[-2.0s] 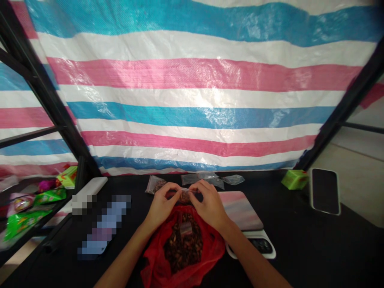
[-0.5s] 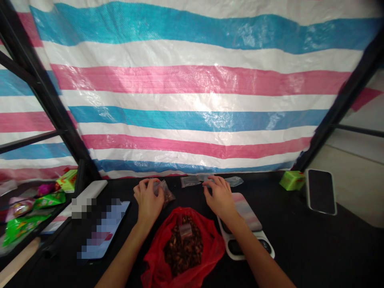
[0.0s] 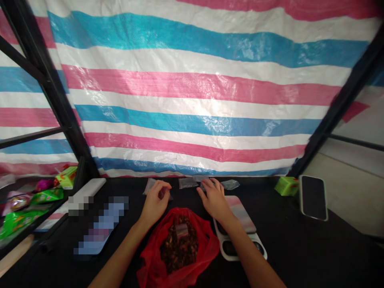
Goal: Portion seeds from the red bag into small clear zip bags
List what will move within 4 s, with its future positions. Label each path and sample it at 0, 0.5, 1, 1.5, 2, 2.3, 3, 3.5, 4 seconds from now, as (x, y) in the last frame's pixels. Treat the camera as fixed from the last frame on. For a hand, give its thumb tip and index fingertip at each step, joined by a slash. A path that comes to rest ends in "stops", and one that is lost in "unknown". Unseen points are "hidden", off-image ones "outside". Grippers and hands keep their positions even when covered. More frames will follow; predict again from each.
red plastic bag of seeds: (179, 246) (179, 246) (179, 246) (181, 238) (179, 237) (181, 236) (180, 247) (182, 244) (182, 243)
small clear plastic cup: (181, 230) (181, 230) (182, 223) (184, 220) (182, 221) (182, 225) (183, 232) (182, 231) (180, 222)
small clear zip bag: (201, 182) (173, 187) (164, 190) (169, 207) (166, 198) (164, 196) (169, 206) (167, 201) (169, 199)
left hand: (168, 189)/(171, 189) (177, 191)/(175, 179) (170, 192)/(167, 191) (170, 220)/(172, 213) (173, 208)/(175, 202) (171, 207)/(173, 201) (172, 219)/(176, 213) (176, 208)/(172, 205) (177, 206)/(176, 203)
right hand: (198, 189)/(197, 184) (181, 206)/(173, 197) (184, 233)/(181, 223) (189, 224)/(185, 217) (185, 225)/(179, 220) (189, 228)/(178, 225) (190, 237)/(176, 235) (192, 237)/(176, 233) (185, 228)/(178, 218)

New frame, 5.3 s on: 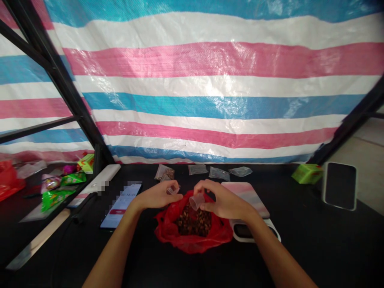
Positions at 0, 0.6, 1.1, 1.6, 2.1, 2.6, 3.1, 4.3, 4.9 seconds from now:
red plastic bag of seeds: (193, 223) (196, 220) (195, 222) (197, 221) (197, 217) (197, 218) (194, 213) (194, 213) (197, 218)
small clear plastic cup: (197, 201) (202, 221) (200, 207) (195, 206) (195, 205) (194, 205) (194, 185) (192, 191) (198, 198)
small clear zip bag: (173, 190) (174, 191) (174, 195) (174, 190) (172, 187) (174, 187) (169, 178) (187, 192) (180, 195)
left hand: (183, 198)/(177, 197) (179, 203)/(181, 197) (183, 208)/(182, 199) (185, 198)/(183, 194) (184, 194)/(183, 191) (184, 192)/(183, 191) (180, 181)/(179, 181) (193, 193)/(193, 188) (186, 204)/(183, 198)
right hand: (202, 205)/(195, 198) (208, 231)/(198, 219) (202, 213)/(197, 204) (200, 212)/(193, 205) (200, 212)/(194, 204) (198, 211)/(192, 203) (196, 190)/(195, 180) (193, 192)/(186, 181) (205, 196)/(194, 197)

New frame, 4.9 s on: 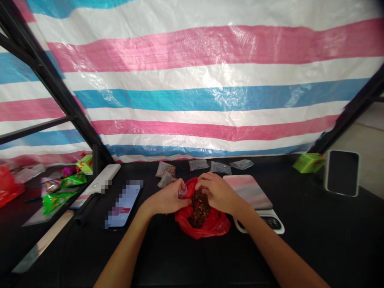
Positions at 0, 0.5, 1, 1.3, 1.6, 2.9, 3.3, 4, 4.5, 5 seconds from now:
red plastic bag of seeds: (201, 213) (202, 230) stops
small clear plastic cup: (201, 193) (200, 197) (204, 208) (199, 215) (200, 219) (191, 213) (205, 205) (195, 192) (194, 188) (201, 183)
small clear zip bag: (182, 190) (172, 186) (190, 275) (189, 257) (181, 259) (157, 284) (190, 195) (187, 194) (187, 192) (181, 184)
left hand: (189, 199)/(186, 193) (178, 193)/(174, 188) (191, 247)/(188, 264) (198, 241)/(189, 247) (192, 242)/(183, 248) (175, 251)/(161, 251) (202, 199)/(195, 197) (203, 206)/(204, 200) (207, 200)/(203, 196) (194, 182)/(189, 173)
right hand: (207, 190)/(197, 192) (200, 197)/(197, 195) (207, 206)/(201, 207) (208, 215)/(195, 216) (208, 220)/(192, 220) (199, 213)/(189, 210) (214, 209)/(202, 210) (202, 194)/(189, 189) (198, 186)/(195, 179) (206, 184)/(202, 179)

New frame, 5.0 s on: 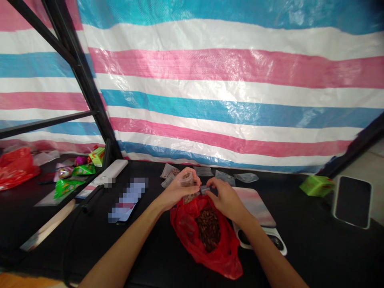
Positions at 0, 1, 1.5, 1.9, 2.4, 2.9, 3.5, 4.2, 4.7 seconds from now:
red plastic bag of seeds: (207, 232) (207, 232) (205, 233) (194, 236) (198, 232) (197, 247) (194, 237) stops
small clear plastic cup: (205, 190) (205, 191) (205, 191) (205, 191) (205, 191) (205, 191) (205, 191) (205, 191) (212, 186)
small clear zip bag: (189, 187) (196, 188) (252, 185) (249, 205) (249, 205) (249, 205) (249, 201) (195, 189) (183, 184)
left hand: (200, 187)/(195, 178) (190, 176)/(199, 176) (198, 214)/(196, 200) (176, 219)/(188, 208) (164, 224)/(186, 213) (186, 237)/(202, 215) (199, 207)/(199, 206) (200, 180)/(200, 175) (198, 194)/(197, 184)
right hand: (210, 191)/(206, 185) (196, 199)/(197, 179) (247, 188)/(248, 175) (219, 280)/(207, 231) (244, 262)/(221, 238) (246, 238)/(235, 218) (244, 205)/(247, 187) (202, 195)/(201, 180) (213, 193)/(210, 181)

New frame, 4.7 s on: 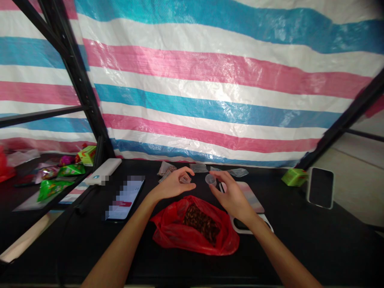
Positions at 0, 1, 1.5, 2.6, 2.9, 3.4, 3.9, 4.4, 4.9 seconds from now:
small clear plastic cup: (211, 180) (206, 211) (206, 212) (199, 183) (208, 191) (205, 209) stops
small clear zip bag: (185, 178) (193, 189) (194, 184) (194, 184) (188, 177) (197, 177) (237, 176) (243, 194) (242, 192)
left hand: (198, 188)/(196, 179) (203, 193)/(206, 193) (204, 187)/(204, 181) (206, 188)/(203, 175) (197, 177)/(195, 169) (200, 177)/(200, 175) (191, 176)/(191, 168) (182, 170)/(184, 164) (181, 172)/(184, 167)
right hand: (212, 186)/(208, 176) (210, 215)/(202, 204) (210, 216)/(197, 206) (204, 186)/(197, 173) (211, 191)/(206, 188) (197, 194)/(199, 174) (237, 176)/(230, 170) (258, 181)/(249, 179) (251, 185)/(243, 183)

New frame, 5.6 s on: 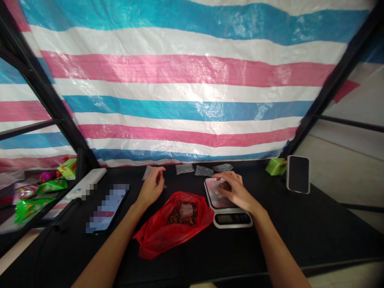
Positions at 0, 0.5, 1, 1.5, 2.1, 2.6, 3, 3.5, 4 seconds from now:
small clear zip bag: (221, 187) (221, 188) (185, 210) (189, 207) (225, 192) (228, 195) (228, 195) (227, 193) (181, 171)
left hand: (162, 175)/(166, 170) (162, 175)/(166, 170) (161, 175)/(166, 172) (160, 175)/(166, 172) (161, 176)/(166, 173) (163, 177)/(169, 174) (161, 177)/(166, 174) (158, 177)/(162, 174) (171, 179)/(171, 169)
right hand: (221, 188)/(213, 178) (216, 191)/(213, 179) (185, 218)/(166, 205) (183, 215)/(170, 202) (217, 193)/(214, 177) (248, 174)/(245, 173) (245, 176)/(240, 176) (224, 191)/(223, 181) (183, 168)/(186, 157)

